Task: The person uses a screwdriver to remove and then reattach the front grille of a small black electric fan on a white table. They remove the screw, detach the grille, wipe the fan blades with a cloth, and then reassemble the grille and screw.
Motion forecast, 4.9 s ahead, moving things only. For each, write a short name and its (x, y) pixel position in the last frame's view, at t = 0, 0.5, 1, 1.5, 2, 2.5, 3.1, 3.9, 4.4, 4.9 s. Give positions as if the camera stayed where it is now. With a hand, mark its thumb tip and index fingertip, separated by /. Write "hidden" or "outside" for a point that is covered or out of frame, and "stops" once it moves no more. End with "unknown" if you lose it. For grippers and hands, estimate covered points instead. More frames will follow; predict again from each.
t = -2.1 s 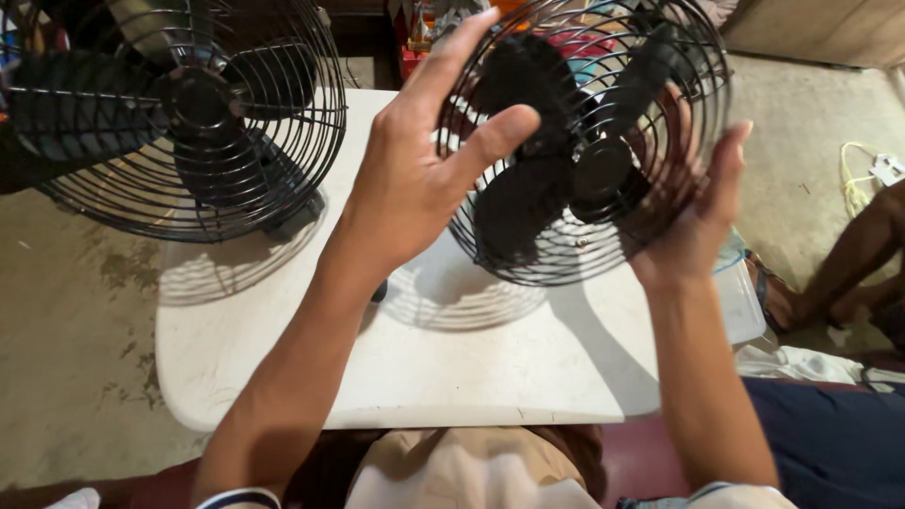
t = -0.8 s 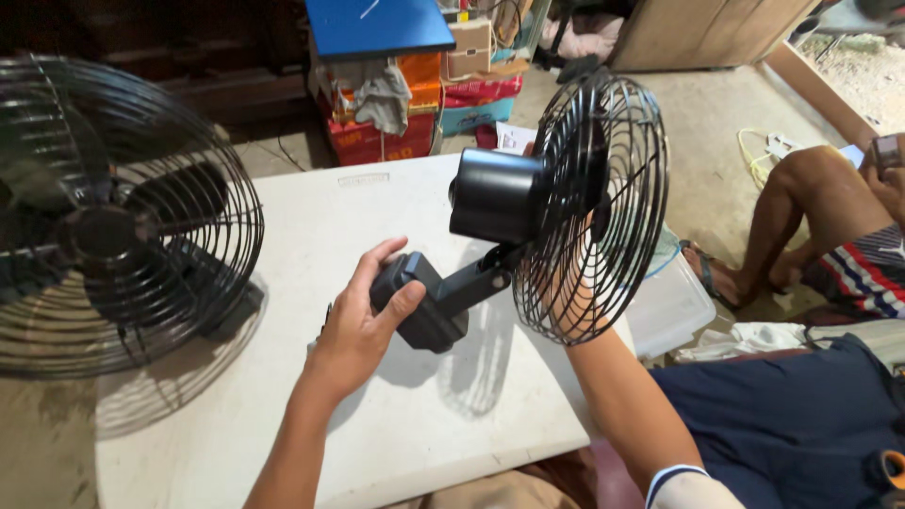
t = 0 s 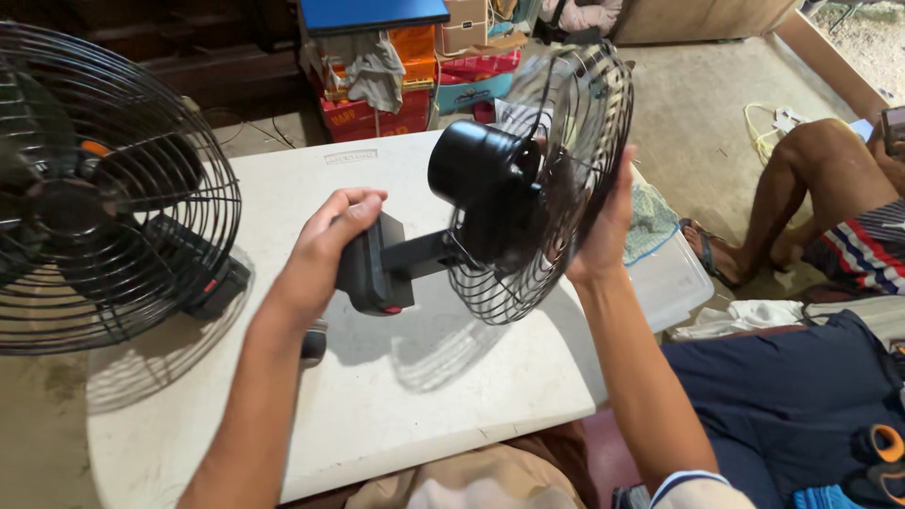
small black electric fan: (502, 205) (534, 152) (535, 150) (521, 174) (532, 137) (513, 145) (501, 161) (452, 154) (457, 153) (454, 168)
small metal clip with screw: hidden hidden hidden hidden hidden hidden (509, 263) (521, 245) (529, 227) (550, 203)
left hand: (362, 202)/(382, 201) (429, 234)/(340, 67) (464, 197)/(384, 40) (423, 158)/(384, 85) (408, 60)/(414, 71) (369, 63)/(384, 87) (342, 86)/(370, 108) (333, 128)/(362, 156) (352, 159)/(358, 199) (371, 174)/(343, 234)
right hand: (628, 156)/(555, 149) (619, 193)/(551, 171) (588, 185)/(549, 176) (578, 177)/(541, 157) (533, 181)/(497, 170) (522, 244)/(498, 233) (526, 273)/(512, 268) (511, 257)/(520, 238) (522, 236)/(524, 230) (558, 204)/(544, 208)

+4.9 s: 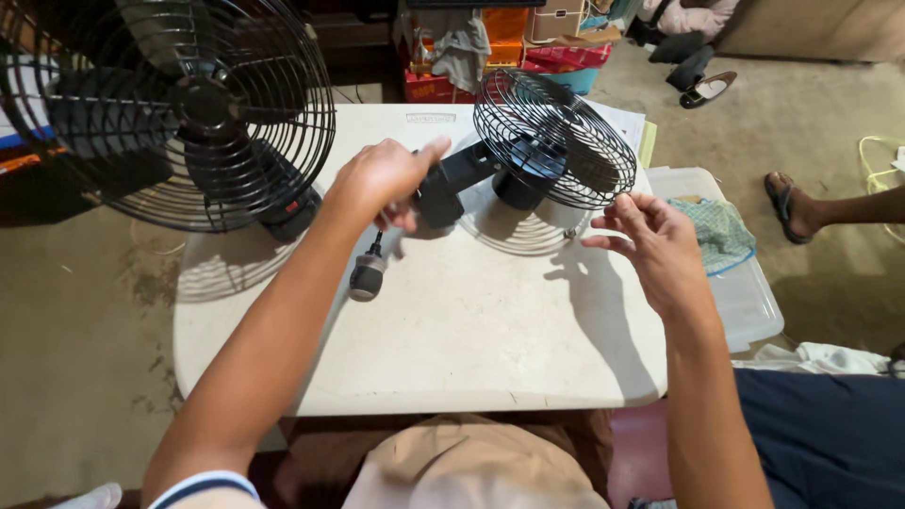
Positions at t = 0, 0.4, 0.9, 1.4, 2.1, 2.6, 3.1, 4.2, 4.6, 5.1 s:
small black electric fan: (526, 153) (559, 151) (552, 159) (540, 153) (539, 151) (538, 156) (542, 147) (535, 133) stops
small metal clip with screw: (617, 201) (619, 194) (636, 199) (622, 164) (614, 174) (659, 175) (663, 182) (642, 165) (585, 193) (569, 206)
left hand: (446, 149)/(409, 203) (554, 169)/(572, 120) (564, 148)/(573, 117) (552, 127)/(563, 113) (549, 138)/(549, 124) (539, 141)/(548, 129) (549, 129)/(552, 121) (610, 232)/(630, 191) (580, 208)/(578, 185) (568, 221)/(570, 202)
right hand: (625, 201)/(610, 205) (622, 194)/(626, 200) (627, 199)/(638, 202) (626, 170)/(637, 159) (617, 184)/(615, 171) (667, 177)/(650, 160) (672, 181)/(655, 170) (639, 184)/(657, 166) (583, 204)/(601, 182) (569, 222)/(581, 198)

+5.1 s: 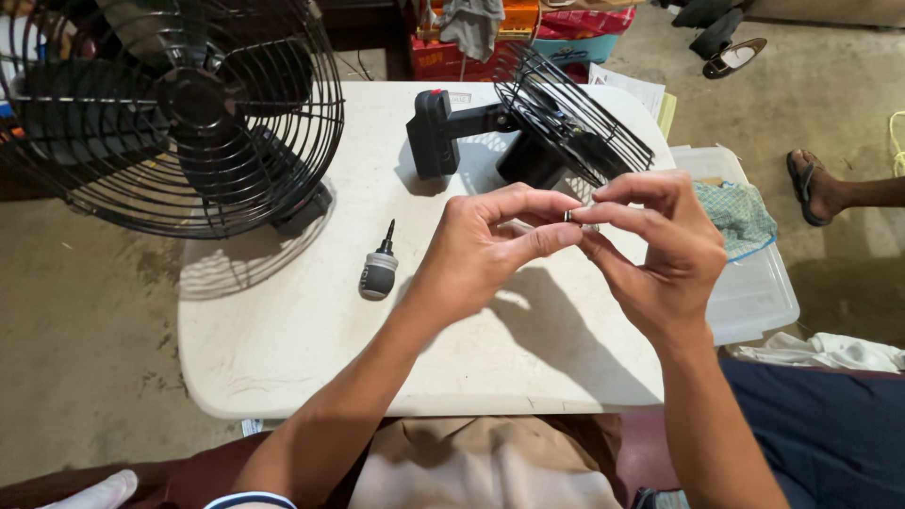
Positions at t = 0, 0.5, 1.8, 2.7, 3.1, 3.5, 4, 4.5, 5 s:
stubby black and grey screwdriver: (379, 269) (379, 269) (354, 259) (378, 269) (377, 274) (383, 283) (383, 279) (377, 274) (382, 288)
small metal clip with screw: (573, 216) (571, 232) hidden (483, 242) (492, 239) (483, 261) (476, 258) (487, 258) (505, 254)
left hand: (570, 234)/(575, 211) (568, 252)/(571, 214) (387, 270)/(354, 236) (413, 260)/(411, 253) (420, 271)/(412, 253) (419, 288)/(416, 266) (404, 284)/(404, 261) (418, 284)/(403, 251) (423, 286)/(430, 267)
right hand: (572, 232)/(586, 209) (606, 240)/(571, 233) (492, 266)/(496, 255) (493, 249)/(485, 240) (502, 252)/(493, 250) (492, 263)/(483, 259) (489, 267)/(477, 256) (500, 266)/(485, 256) (524, 258)/(504, 254)

